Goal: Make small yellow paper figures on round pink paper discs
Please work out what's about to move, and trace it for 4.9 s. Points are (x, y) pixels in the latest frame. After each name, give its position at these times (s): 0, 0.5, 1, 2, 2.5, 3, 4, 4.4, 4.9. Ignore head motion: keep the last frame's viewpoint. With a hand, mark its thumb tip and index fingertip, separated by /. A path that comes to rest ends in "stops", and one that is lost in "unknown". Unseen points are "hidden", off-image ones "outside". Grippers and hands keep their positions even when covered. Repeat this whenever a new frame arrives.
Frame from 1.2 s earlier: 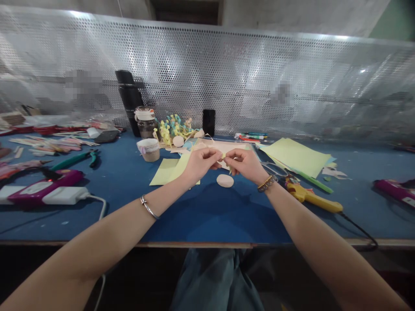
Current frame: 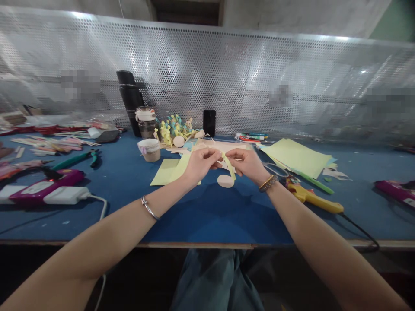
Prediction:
small folded yellow paper strip: (228, 162) (224, 158) (218, 149) (218, 149) (219, 149) (220, 148) (224, 159) stops

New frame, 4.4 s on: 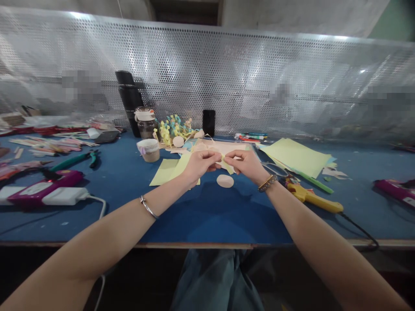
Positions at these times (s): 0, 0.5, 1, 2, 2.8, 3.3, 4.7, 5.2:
small folded yellow paper strip: (225, 162) (225, 161) (225, 162) (223, 151) (222, 150) (225, 155) stops

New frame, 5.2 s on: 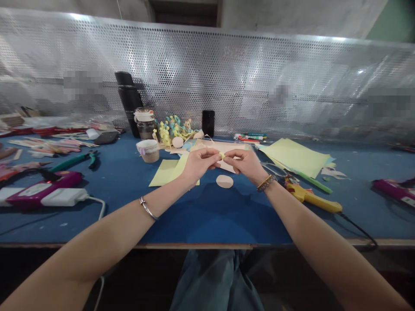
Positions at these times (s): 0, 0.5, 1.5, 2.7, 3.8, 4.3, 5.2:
right hand: (223, 159)/(223, 160) (223, 158)/(225, 160) (224, 159)/(223, 154) (226, 157)/(225, 161) (228, 155)/(226, 158) (229, 152)/(225, 154) (225, 155)/(227, 158)

